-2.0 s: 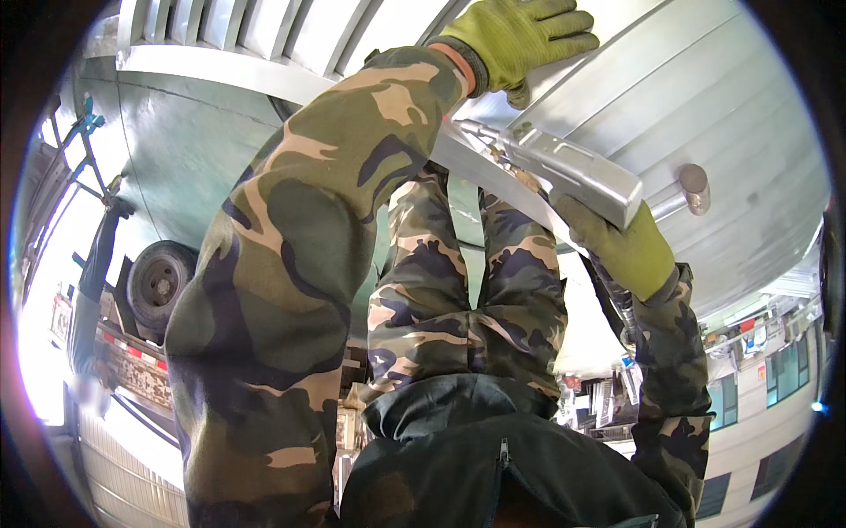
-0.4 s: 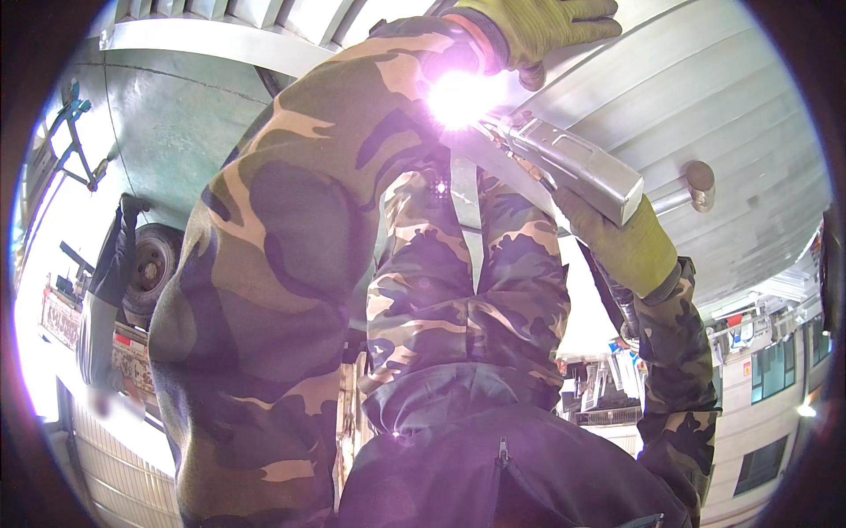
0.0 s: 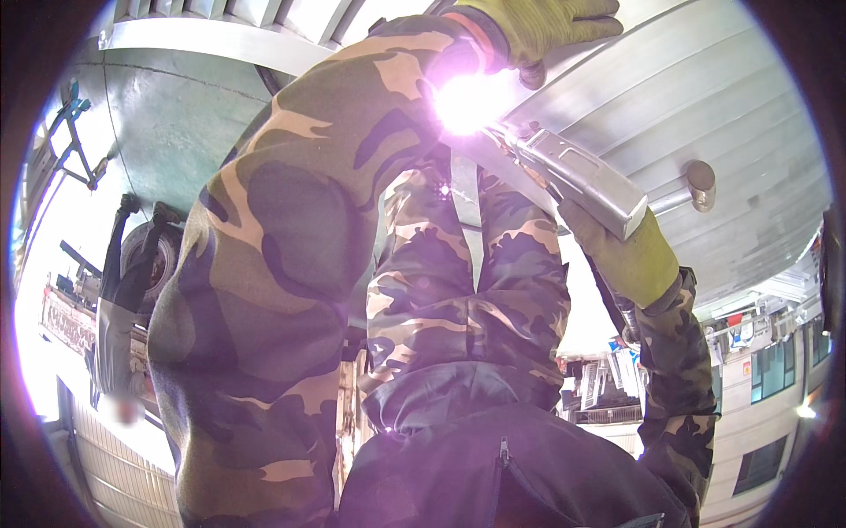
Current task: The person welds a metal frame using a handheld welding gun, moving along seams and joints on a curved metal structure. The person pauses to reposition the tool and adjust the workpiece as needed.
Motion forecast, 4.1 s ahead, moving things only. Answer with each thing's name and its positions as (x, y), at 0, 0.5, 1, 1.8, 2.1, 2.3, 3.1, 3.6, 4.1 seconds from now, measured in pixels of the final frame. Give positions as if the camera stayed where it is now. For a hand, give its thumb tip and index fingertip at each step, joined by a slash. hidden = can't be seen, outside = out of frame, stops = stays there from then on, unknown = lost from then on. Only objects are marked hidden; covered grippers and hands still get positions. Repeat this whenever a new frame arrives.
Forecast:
silver handheld welding gun: (587, 180) (591, 195) (600, 210) (608, 183) (601, 184) (603, 187) (639, 182) (673, 170) (678, 167)
right hand: (567, 208)/(566, 182) (566, 224)/(574, 195) (577, 241)/(584, 209) (586, 211)/(579, 197) (578, 217)/(571, 185) (578, 211)/(573, 192) (624, 211)/(615, 191) (657, 192)/(650, 159) (659, 187)/(649, 160)

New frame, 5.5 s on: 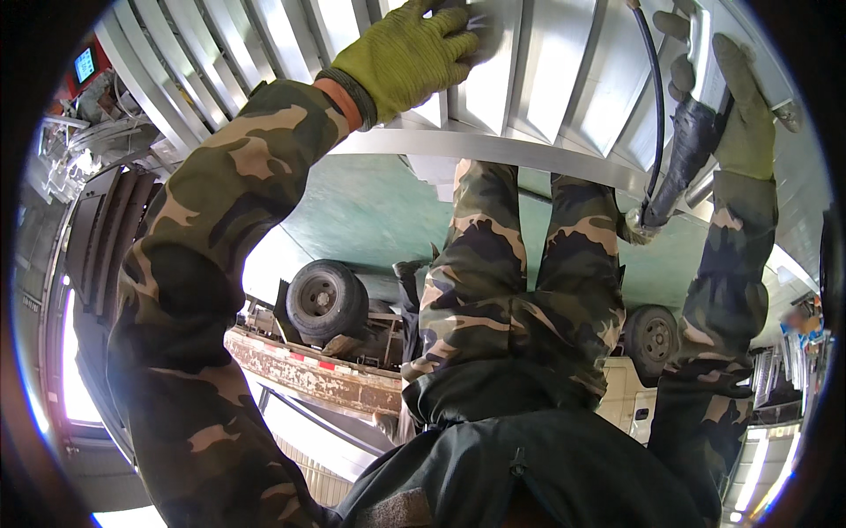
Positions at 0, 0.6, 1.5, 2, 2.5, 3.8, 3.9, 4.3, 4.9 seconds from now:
silver handheld welding gun: (707, 46) (698, 44) (760, 83) (574, 135) (502, 107) (524, 123) (527, 125) (542, 132) (698, 227)
left hand: (460, 54)/(489, 31) (464, 62)/(491, 42) (454, 59)/(459, 57) (464, 47)/(470, 42) (466, 46)/(472, 41) (468, 52)/(477, 47) (469, 51)/(477, 47) (469, 49)/(478, 44) (455, 47)/(460, 41)
right hand: (724, 37)/(689, 16) (715, 28)/outside (780, 141)/(737, 104) (551, 203)/(568, 156) (478, 156)/(511, 117) (498, 173)/(525, 137) (502, 174)/(528, 138) (518, 176)/(535, 145) (671, 262)/(682, 221)

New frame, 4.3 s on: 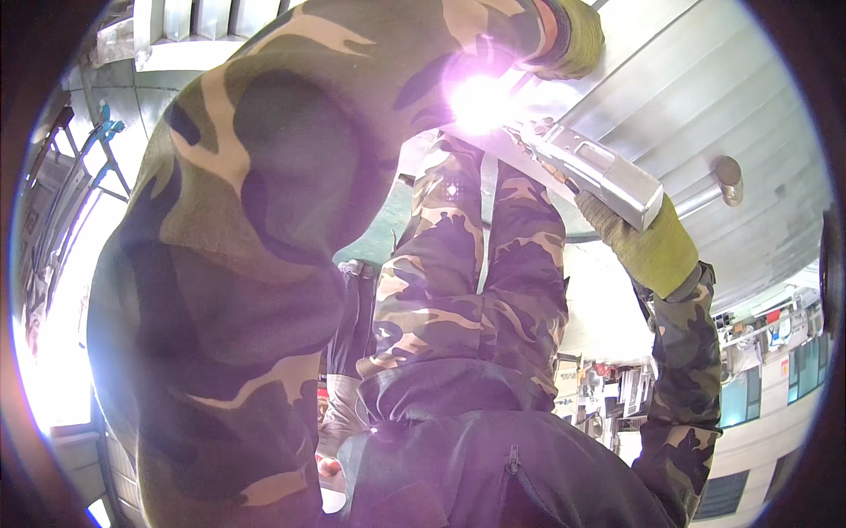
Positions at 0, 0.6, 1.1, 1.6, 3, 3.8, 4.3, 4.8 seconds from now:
silver handheld welding gun: (604, 173) (668, 258) (671, 231) (658, 223) (643, 201) (612, 180) (618, 187) (621, 199)
left hand: (533, 69)/(538, 68) (535, 64)/(536, 61) (577, 93)/(589, 90) (590, 96)/(601, 87) (604, 101)/(611, 93) (603, 100)/(606, 91) (599, 96)/(605, 88) (592, 99)/(598, 91)
right hand: (583, 199)/(582, 175) (650, 277)/(654, 252) (660, 253)/(652, 231) (647, 250)/(639, 225) (630, 228)/(627, 200) (595, 209)/(599, 185) (598, 214)/(600, 189) (601, 219)/(600, 195)

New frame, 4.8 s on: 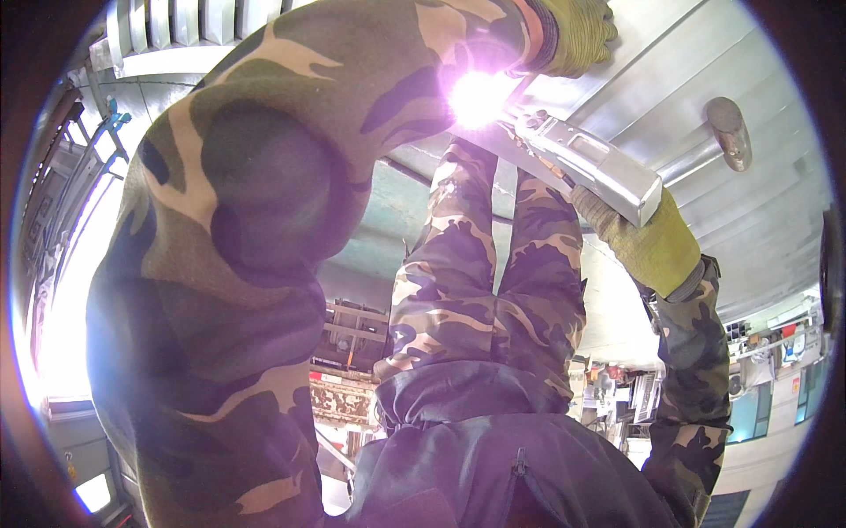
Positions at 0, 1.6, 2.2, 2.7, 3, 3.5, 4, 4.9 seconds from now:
silver handheld welding gun: (600, 168) (599, 147) (581, 133) (587, 136) (586, 141) (587, 145) (603, 150) (587, 142)
left hand: (570, 62)/(579, 54) (651, 312)/(664, 307) (659, 327)/(668, 300) (663, 328)/(670, 305) (664, 330)/(671, 300) (663, 328)/(673, 311) stops
right hand: (574, 190)/(577, 165) (577, 186)/(576, 174) (557, 179)/(569, 162) (560, 179)/(571, 162) (563, 183)/(575, 165) (563, 186)/(576, 172) (574, 192)/(578, 172) (554, 190)/(570, 169)

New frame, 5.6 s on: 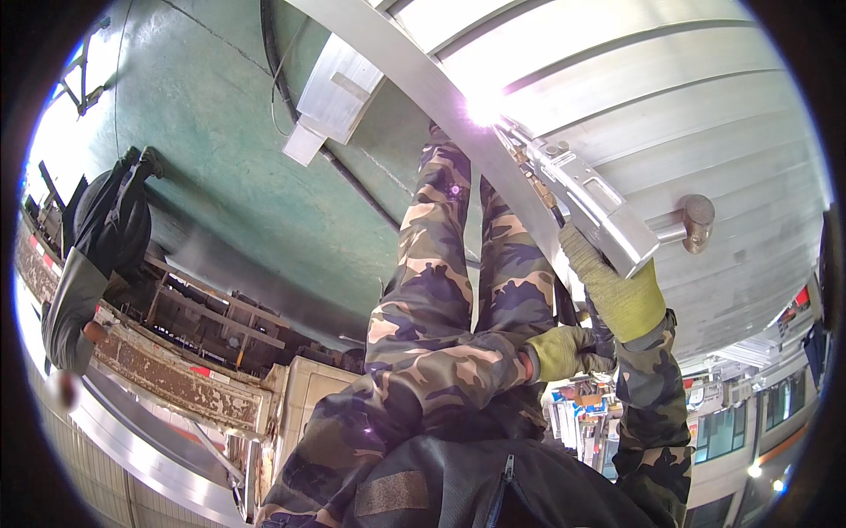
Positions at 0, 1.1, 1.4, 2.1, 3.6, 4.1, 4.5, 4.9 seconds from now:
silver handheld welding gun: (600, 211) (608, 215) (604, 211) (601, 211) (615, 221) (608, 211) (612, 216) (605, 214)

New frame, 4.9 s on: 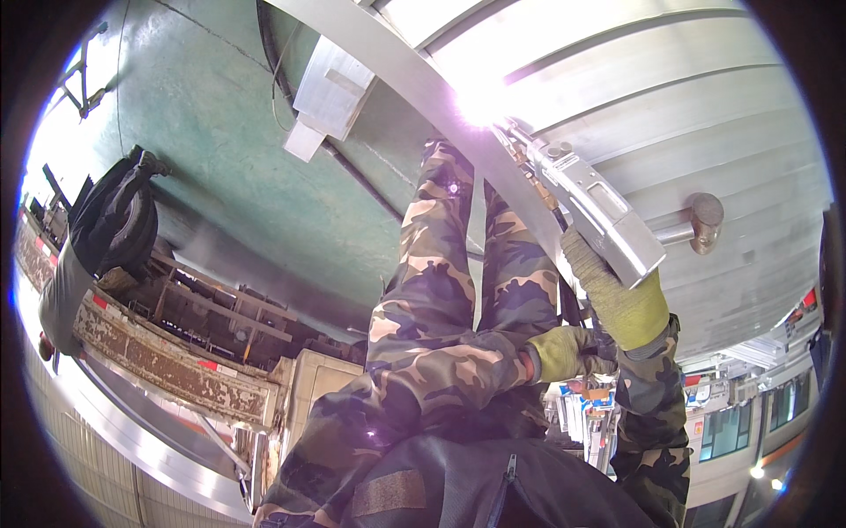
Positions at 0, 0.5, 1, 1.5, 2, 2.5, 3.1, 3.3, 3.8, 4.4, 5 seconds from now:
silver handheld welding gun: (607, 215) (622, 230) (630, 223) (738, 302) (724, 261) (723, 264) (728, 273) (732, 295) (694, 321) (624, 305) (682, 319)
left hand: (600, 369)/(613, 355) (601, 369)/(614, 356) (602, 364)/(614, 351) (558, 315)/(563, 281) (597, 153)/(618, 165) (587, 141)/(590, 146) (595, 152)/(613, 154) (617, 225)/(635, 205) (593, 388)/(603, 374) (558, 407)/(558, 395) (578, 408)/(577, 399)
right hand: (567, 248)/(572, 229) (581, 262)/(583, 234) (593, 252)/(594, 233) (735, 322)/(725, 283) (723, 281)/(712, 250) (717, 279)/(708, 250) (723, 288)/(715, 259) (726, 317)/(723, 284) (673, 350)/(666, 321) (614, 324)/(611, 306) (670, 337)/(654, 316)

